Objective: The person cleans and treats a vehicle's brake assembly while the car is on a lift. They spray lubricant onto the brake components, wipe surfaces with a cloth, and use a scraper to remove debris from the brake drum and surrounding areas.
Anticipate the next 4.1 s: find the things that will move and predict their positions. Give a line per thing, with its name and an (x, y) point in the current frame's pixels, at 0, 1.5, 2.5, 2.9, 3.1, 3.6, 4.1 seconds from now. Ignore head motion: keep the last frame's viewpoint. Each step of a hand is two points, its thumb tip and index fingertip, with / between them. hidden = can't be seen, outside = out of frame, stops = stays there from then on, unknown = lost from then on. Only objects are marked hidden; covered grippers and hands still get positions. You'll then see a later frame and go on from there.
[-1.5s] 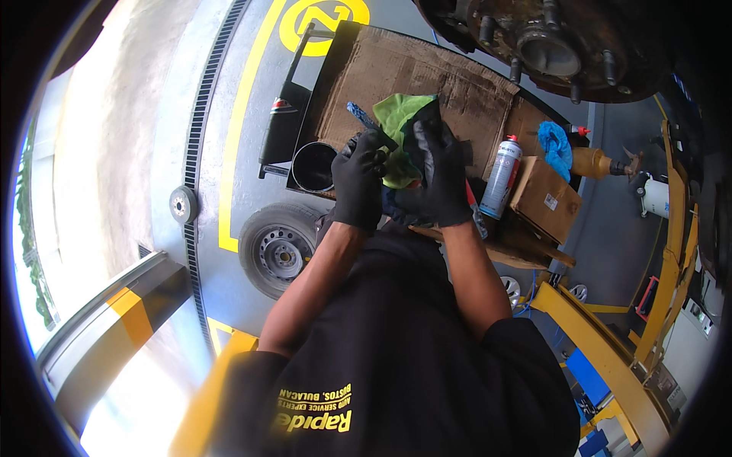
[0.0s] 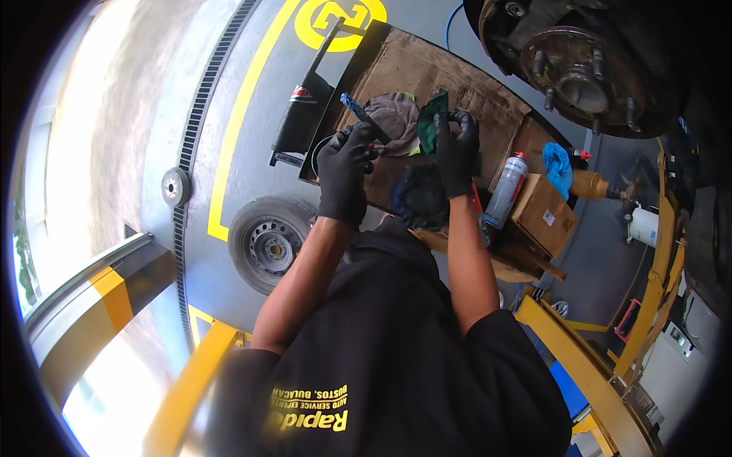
thin dark scraper blade: (365, 119) (386, 121) (403, 128) (375, 128) (359, 114) (346, 125) (319, 144)
dark green cloth: (431, 121) (442, 147) (418, 133) (421, 136) (410, 132) stops
red and white brake cleaner spray can: (477, 206) (477, 206) (477, 206) (477, 206) (477, 206) (463, 192) (495, 156)
left hand: (362, 126)/(371, 131) (396, 140)/(405, 145) (403, 159)/(404, 160) (375, 153)/(377, 149) (354, 143)/(358, 131) (313, 116)/(323, 101) (297, 140)/(302, 128)
right hand: (439, 116)/(449, 115) (467, 131)/(444, 116) (412, 133)/(396, 136) (423, 114)/(418, 122) (422, 128)/(431, 121) (457, 212)/(483, 196) (486, 165)/(509, 153)

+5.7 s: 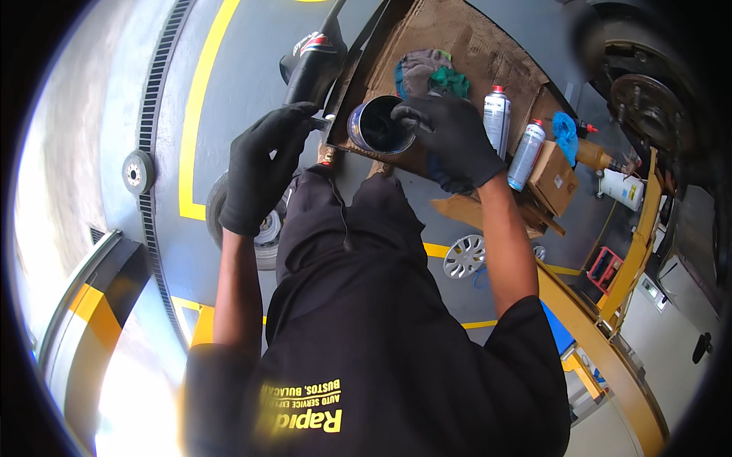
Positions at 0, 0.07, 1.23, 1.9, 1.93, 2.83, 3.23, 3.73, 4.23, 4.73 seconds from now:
thin dark scraper blade: hidden hidden (565, 199) (665, 234) (668, 233) (713, 192) hidden hidden hidden hidden
left hand: (303, 131)/(312, 106) (310, 135)/(325, 111) (499, 182)/(501, 172) unknown
right hand: (412, 122)/(403, 111) (420, 114)/(415, 99) (571, 215)/(572, 209) (658, 263)/(663, 253) (662, 267)/(666, 257) (700, 211)/(711, 219) (708, 187)/(715, 190) (703, 170)/(712, 174) (700, 160)/(711, 166) (694, 167)/(700, 173)

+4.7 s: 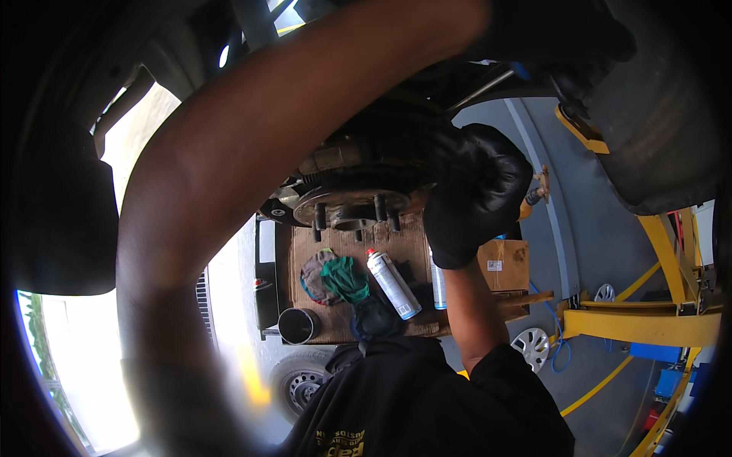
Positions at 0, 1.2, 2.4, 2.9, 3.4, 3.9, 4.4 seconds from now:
thin dark scraper blade: hidden (475, 170) (283, 180) (260, 147) (298, 128) (305, 132) (324, 131)
blue-handled screwdriver: (501, 79) (495, 82) (169, 218) (166, 193) (156, 191) stops
left hand: (620, 55)/(602, 60) (607, 60)/(589, 56) (135, 219)/(146, 225) (114, 176)/(132, 181) (104, 196)/(127, 196) (105, 196)/(127, 206) (103, 200)/(128, 203)
right hand: (466, 147)/(480, 135) (504, 208)/(523, 199) (319, 218)/(302, 195) (291, 152)/(258, 134) (321, 128)/(310, 116) (332, 127)/(319, 113) (358, 129)/(348, 107)

